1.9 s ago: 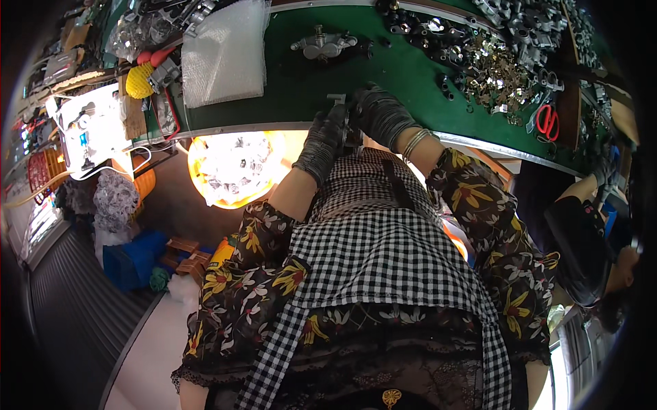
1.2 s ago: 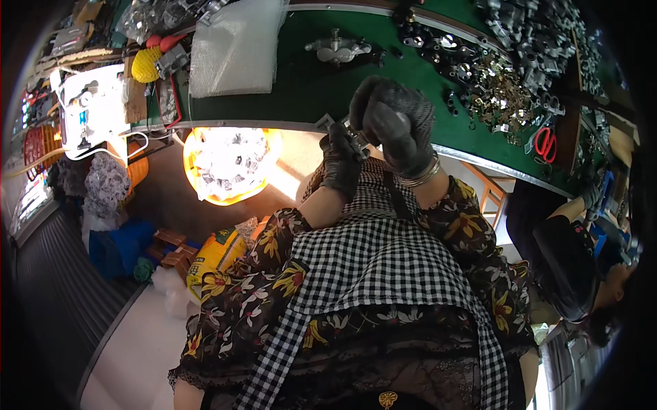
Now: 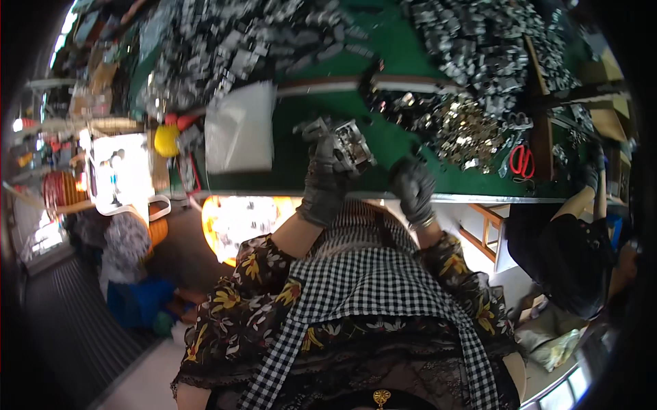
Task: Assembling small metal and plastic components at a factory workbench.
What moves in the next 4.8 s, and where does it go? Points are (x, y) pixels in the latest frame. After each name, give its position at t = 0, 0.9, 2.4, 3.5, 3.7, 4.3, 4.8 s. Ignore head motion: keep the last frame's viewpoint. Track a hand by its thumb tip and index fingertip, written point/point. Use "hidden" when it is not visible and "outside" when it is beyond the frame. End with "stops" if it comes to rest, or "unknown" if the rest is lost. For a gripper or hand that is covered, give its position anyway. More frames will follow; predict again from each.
silver brake caliper body: hidden hidden (312, 196) (339, 195) (343, 194) (341, 195) (338, 192)
small steel hammer: hidden hidden hidden (384, 179) (386, 171) (398, 168) (400, 171)
left hand: (323, 134)/(344, 130) outside (309, 200)/(315, 194) (334, 185)/(341, 189) (340, 187)/(344, 190) (339, 188)/(346, 194) (361, 200)/(351, 190)
right hand: (395, 186)/(396, 175) (390, 172)/(392, 174) (481, 164)/(486, 161) (356, 189)/(352, 184) stops

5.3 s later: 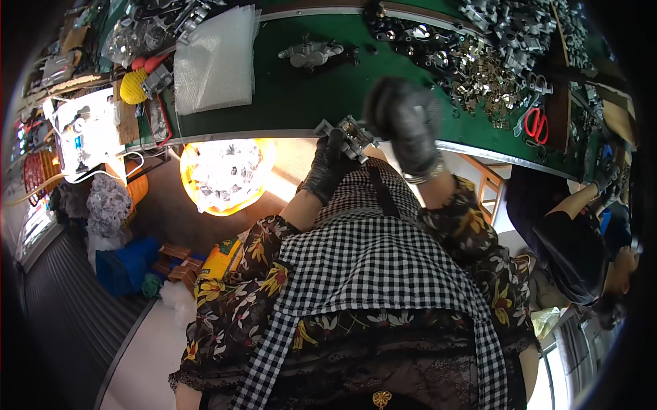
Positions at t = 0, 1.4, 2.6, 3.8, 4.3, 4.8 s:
silver brake caliper body: (350, 137) (372, 98) hidden hidden hidden hidden
left hand: (350, 137)/(350, 130) (349, 91)/(364, 89) outside (303, 145)/(307, 135) (315, 142)/(315, 134) (325, 138)/(321, 129)
right hand: (404, 104)/(384, 119) (423, 127)/(415, 121) (435, 115)/(420, 120) (492, 84)/(496, 85) (490, 72)/(483, 61) (490, 52)/(489, 48)

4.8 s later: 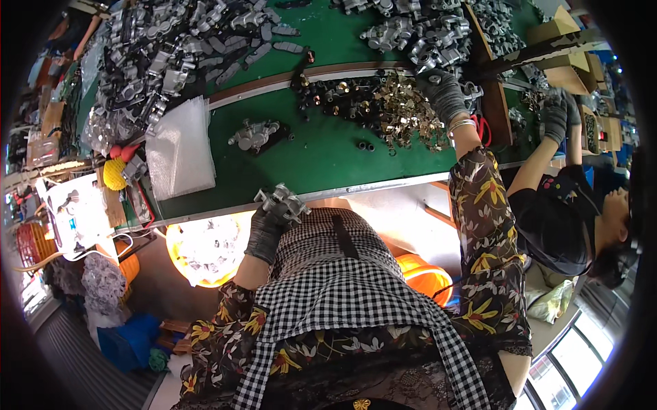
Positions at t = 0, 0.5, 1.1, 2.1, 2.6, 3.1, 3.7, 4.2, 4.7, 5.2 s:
silver brake caliper body: (282, 202) (280, 202) (277, 154) stops
small steel hammer: hidden (448, 130) (424, 167) (430, 164) (425, 219) (422, 231) (413, 223) (416, 204) (389, 188) (357, 185)
left hand: (283, 205)/(280, 197) (270, 198)/(273, 190) (340, 157)/(317, 129) (404, 104)/(400, 106) (406, 97)/(401, 92) (416, 88)/(418, 86) (424, 101)/(421, 100) (395, 94)/(397, 85) (350, 148)/(359, 142) (325, 180)/(323, 158)
right hand: (416, 80)/(415, 76) (419, 84)/(423, 79) (414, 109)/(413, 109) (427, 127)/(428, 129) (436, 185)/(433, 187) (434, 199)/(432, 202) (420, 188)/(419, 191) (417, 169)/(416, 171) (379, 141)/(373, 147) (323, 163)/(326, 152)

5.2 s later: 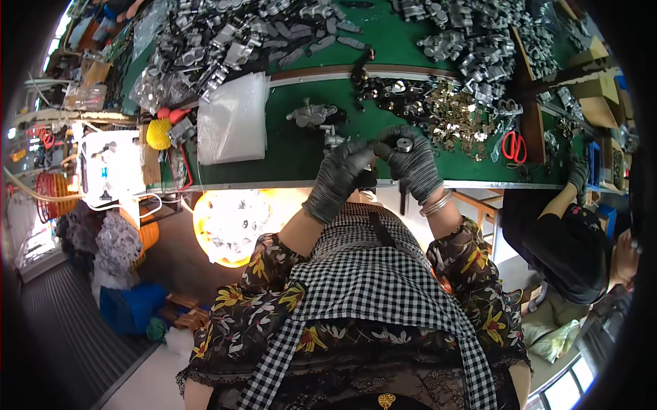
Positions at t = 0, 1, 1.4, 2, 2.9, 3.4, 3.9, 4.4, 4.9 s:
silver brake caliper body: (333, 140) (340, 157) (330, 183) (334, 188) (325, 181) (332, 182) (337, 179) (334, 178) (333, 172)
small steel hammer: (403, 176) (388, 151) (352, 167) (391, 163) (350, 170) (348, 168) (356, 164) stops
brass-colored spring clip: hidden (366, 168) (349, 194) (348, 194) (346, 193) (344, 191) (348, 192) hidden hidden
left hand: (374, 167)/(375, 147) (346, 153)/(341, 154) (338, 185)/(334, 180) (335, 181)/(334, 175) (329, 178)/(335, 183) (337, 179)/(339, 180) (341, 182)/(341, 173) (330, 180)/(331, 176) (333, 174)/(329, 173)
right hand: (376, 150)/(380, 141) (369, 158)/(374, 152) (342, 177)/(340, 168) (341, 179)/(338, 174) (341, 176)/(345, 173) (344, 176)/(352, 172) (346, 172)/(357, 171) (345, 177)/(352, 176) (340, 177)/(347, 174)

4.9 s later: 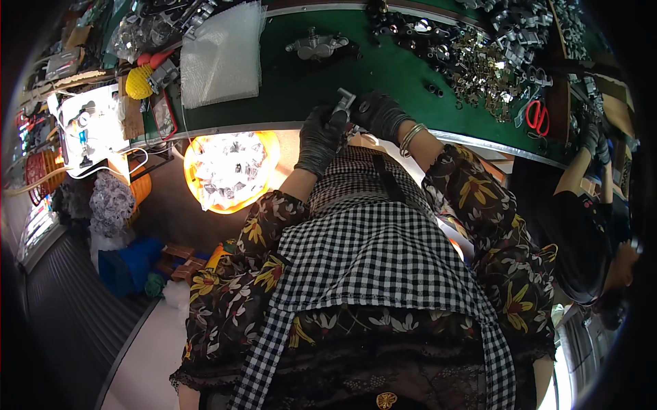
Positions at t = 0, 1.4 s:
silver brake caliper body: (342, 111) (346, 95)
left hand: (341, 113)/(335, 112) (348, 114)/(343, 96)

